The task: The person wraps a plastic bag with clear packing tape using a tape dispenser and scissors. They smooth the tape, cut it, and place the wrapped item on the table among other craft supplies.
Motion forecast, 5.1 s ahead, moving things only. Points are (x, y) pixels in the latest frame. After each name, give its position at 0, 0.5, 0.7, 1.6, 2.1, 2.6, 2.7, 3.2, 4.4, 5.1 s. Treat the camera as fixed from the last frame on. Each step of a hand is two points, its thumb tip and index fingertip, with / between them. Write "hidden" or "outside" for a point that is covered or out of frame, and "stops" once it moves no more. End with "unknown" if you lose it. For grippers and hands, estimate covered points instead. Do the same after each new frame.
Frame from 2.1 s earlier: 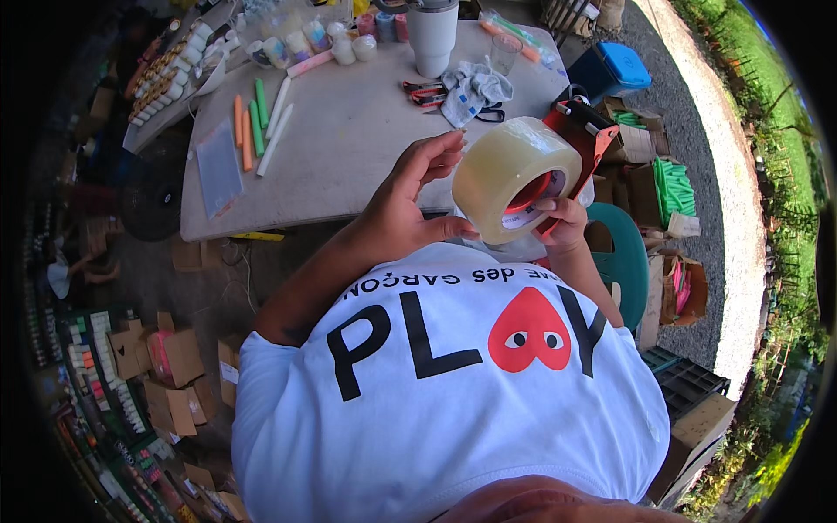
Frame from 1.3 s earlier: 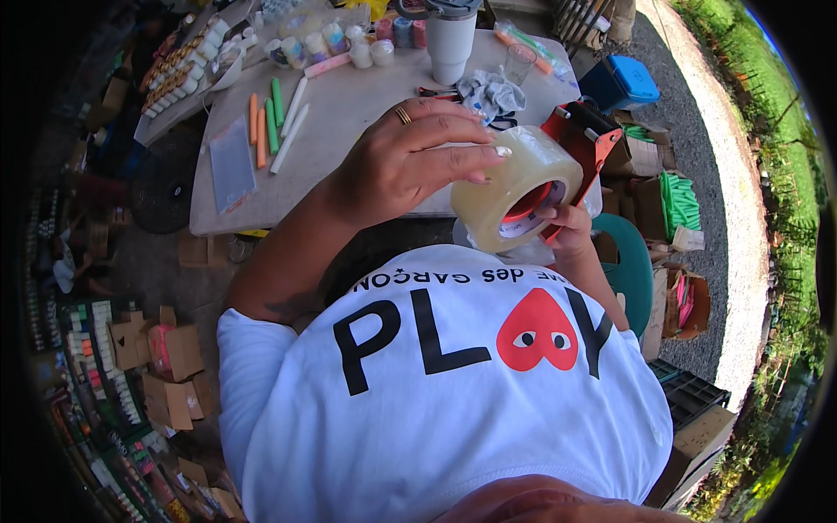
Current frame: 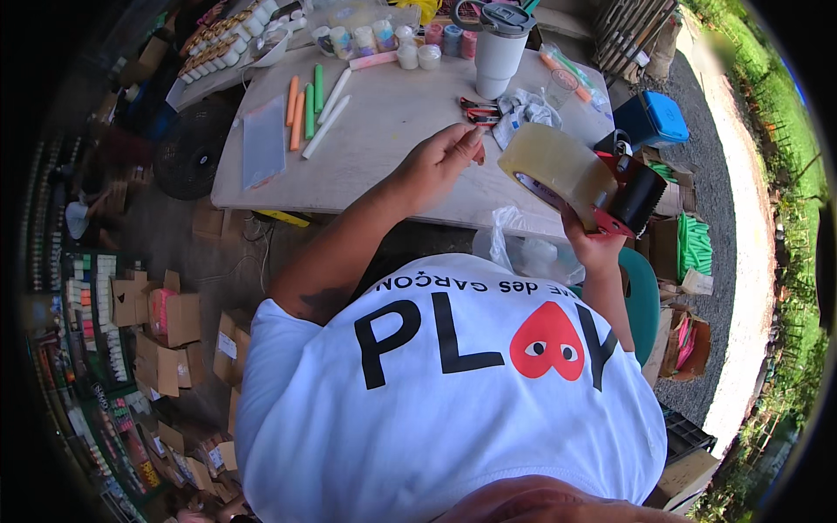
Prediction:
red packing tape dispenser with clear tape roll: (582, 180) (550, 154) (541, 150) (529, 162) (485, 180) (475, 187) (476, 188) (486, 178) (496, 180) (493, 186)
left hand: (468, 129)/(474, 146) (486, 132)/(483, 133) (477, 134)/(476, 135) (465, 148)/(459, 147) (451, 160)/(455, 167) (439, 174)/(446, 177) (439, 173)/(446, 179) (444, 174)/(447, 177) (438, 152)/(438, 166) (446, 147)/(441, 149)
right hand: (557, 214)/(594, 175) (545, 196)/(581, 149) (541, 192)/(573, 143) (531, 198)/(554, 149) (504, 195)/(504, 160) (497, 199)/(493, 166) (498, 199)/(493, 165) (503, 197)/(502, 156) (495, 217)/(520, 164) (498, 210)/(518, 165)

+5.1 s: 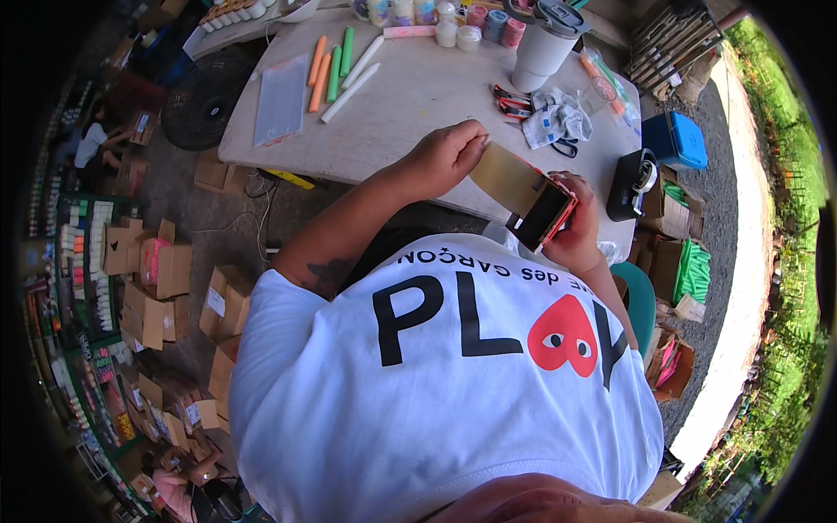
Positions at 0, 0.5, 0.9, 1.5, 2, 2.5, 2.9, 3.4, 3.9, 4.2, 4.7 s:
red packing tape dispenser with clear tape roll: (526, 195) (562, 179) (548, 184) (536, 199) (594, 208) (600, 250) (561, 254) (546, 213) (404, 162) (349, 147) (342, 142)
red utility knife: (511, 109) (511, 109) (511, 109) (511, 109) (511, 109) (511, 109) (511, 109) (511, 109) (511, 109) (511, 109) (464, 128)
left hand: (485, 145)/(478, 146) (480, 162)/(501, 138) (515, 160)/(543, 147) (517, 162)/(551, 163) (558, 215)/(593, 172) (556, 252)/(619, 194) (541, 249)/(566, 221) (508, 237)/(533, 226) (420, 163)/(428, 161) (377, 145)/(372, 142) (366, 136)/(354, 124)
right hand: (526, 219)/(557, 179) (560, 218)/(557, 171) (573, 212)/(546, 181) (566, 222)/(535, 196) (594, 223)/(566, 181) (591, 253)/(581, 197) (546, 276)/(559, 240) (531, 237)/(529, 214) (415, 166)/(405, 157) (446, 136)/(469, 128) (464, 147)/(476, 145)

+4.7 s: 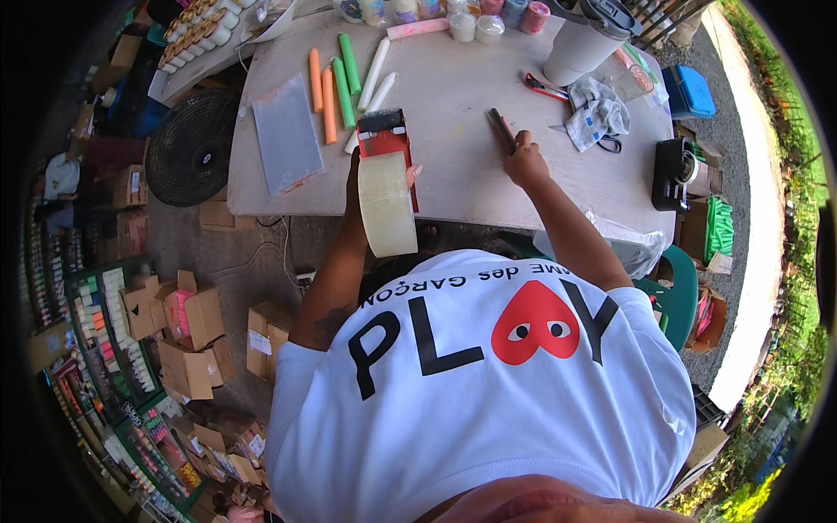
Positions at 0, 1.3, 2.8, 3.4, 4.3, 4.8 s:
red packing tape dispenser with clear tape roll: (387, 183) (476, 171) (451, 169) (434, 129) (446, 121) (459, 119)
red utility knife: (505, 133) (582, 218) (548, 156) (527, 108) stops
left hand: (415, 171)/(396, 159) (478, 151)/(459, 131) (466, 166)/(444, 142) (426, 107)/(399, 90) (446, 109)/(414, 82) (462, 112)/(434, 85)
right hand: (507, 153)/(516, 147) (596, 245)/(611, 221) (553, 169)/(553, 185) (518, 164)/(511, 141) (520, 156)/(515, 142) (522, 141)/(521, 124)

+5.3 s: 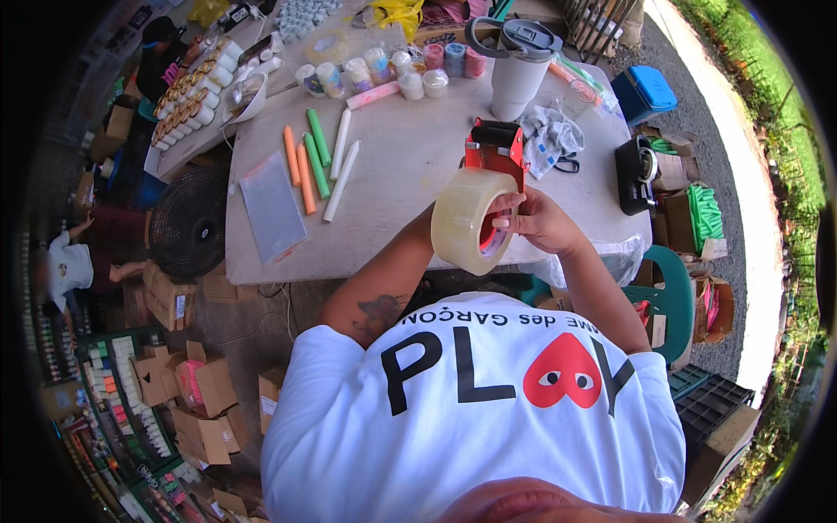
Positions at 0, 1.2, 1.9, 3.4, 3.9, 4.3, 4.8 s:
red packing tape dispenser with clear tape roll: (481, 201) (578, 194) (594, 209) (575, 289) (600, 282) (653, 277) (628, 274)
left hand: (518, 199)/(513, 186) (536, 172)/(533, 187) (552, 196)/(546, 219) (515, 222)/(503, 234) (536, 241)/(535, 249) (595, 247)/(590, 254) (572, 260)/(571, 265)
right hand: (501, 224)/(488, 190) (582, 214)/(611, 183) (601, 234)/(620, 192) (582, 317)/(596, 282) (618, 302)/(616, 268) (662, 302)/(660, 261) (649, 295)/(641, 263)

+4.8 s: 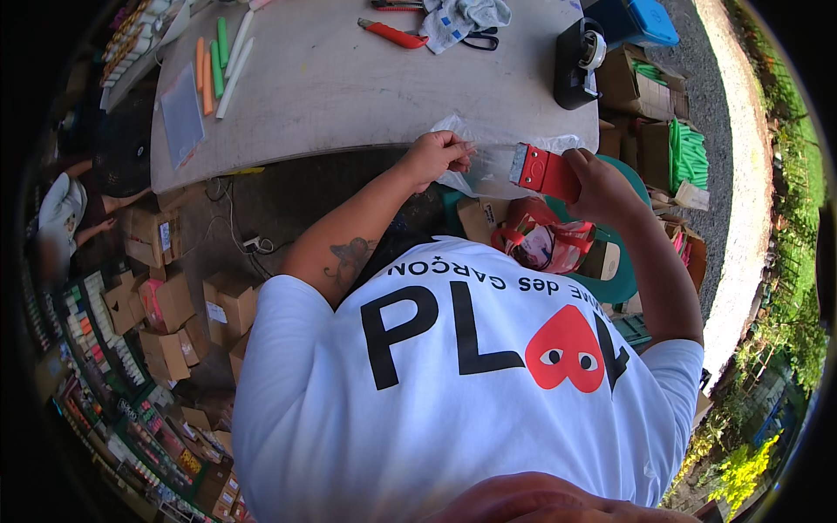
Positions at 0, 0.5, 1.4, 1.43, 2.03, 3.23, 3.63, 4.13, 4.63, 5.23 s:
red packing tape dispenser with clear tape roll: (545, 173) (609, 148) (579, 148) (578, 148) (574, 138) (570, 137) (571, 140) (570, 141) (581, 159) (634, 167)
left hand: (470, 146)/(471, 153) (414, 115)/(410, 123) (419, 131)/(396, 135) (419, 131)/(396, 135) (416, 128)/(390, 131) (429, 137)/(429, 117) (440, 157)/(445, 115) (425, 170)/(445, 125) (449, 193)/(496, 164) (449, 188)/(493, 166)
right hand: (575, 206)/(567, 162) (641, 168)/(628, 135) (611, 171)/(599, 139) (611, 170)/(599, 138) (608, 157)/(593, 126) (603, 156)/(589, 127) (607, 160)/(592, 130) (606, 159)/(592, 126) (612, 179)/(599, 146) (654, 183)/(647, 148)

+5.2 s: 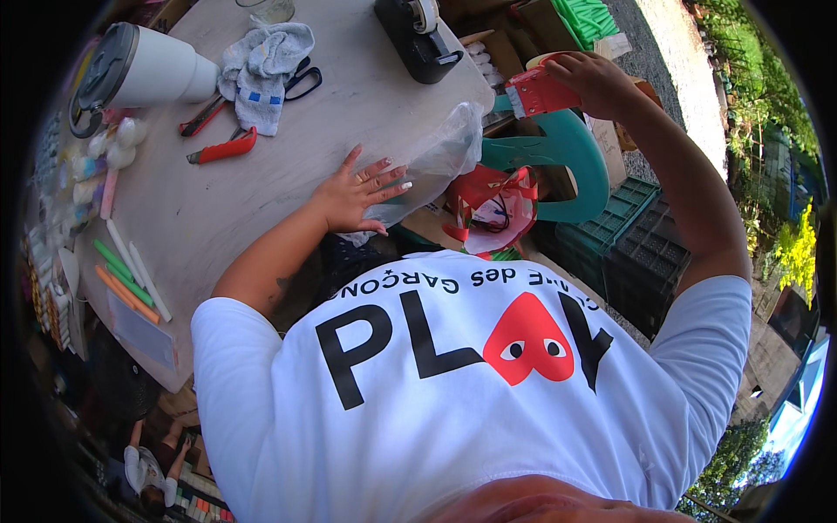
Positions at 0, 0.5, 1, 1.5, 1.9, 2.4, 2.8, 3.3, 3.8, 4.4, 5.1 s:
red packing tape dispenser with clear tape roll: (541, 92) (542, 76) (532, 74) (551, 63) (540, 65) (641, 243) (588, 268) (608, 233) (602, 220) (588, 194) (451, 249)
left hand: (382, 233)/(404, 186) (383, 234)/(401, 180) (467, 180)/(472, 118) (484, 166)/(486, 106) (488, 156)/(491, 100) (498, 129)/(463, 99) (500, 89)/(491, 68) (449, 109)/(451, 85) (444, 131)/(438, 98) (336, 219)/(322, 188) (337, 215)/(335, 186)
right hand: (573, 94)/(545, 64) (571, 78)/(547, 53) (545, 67)/(540, 57) (512, 75)/(515, 69) (554, 87)/(564, 71) (634, 250)/(655, 243) (586, 277)/(602, 264) (606, 245)/(624, 231) (600, 233)/(619, 212) (582, 211)/(609, 183) (453, 272)/(473, 226)

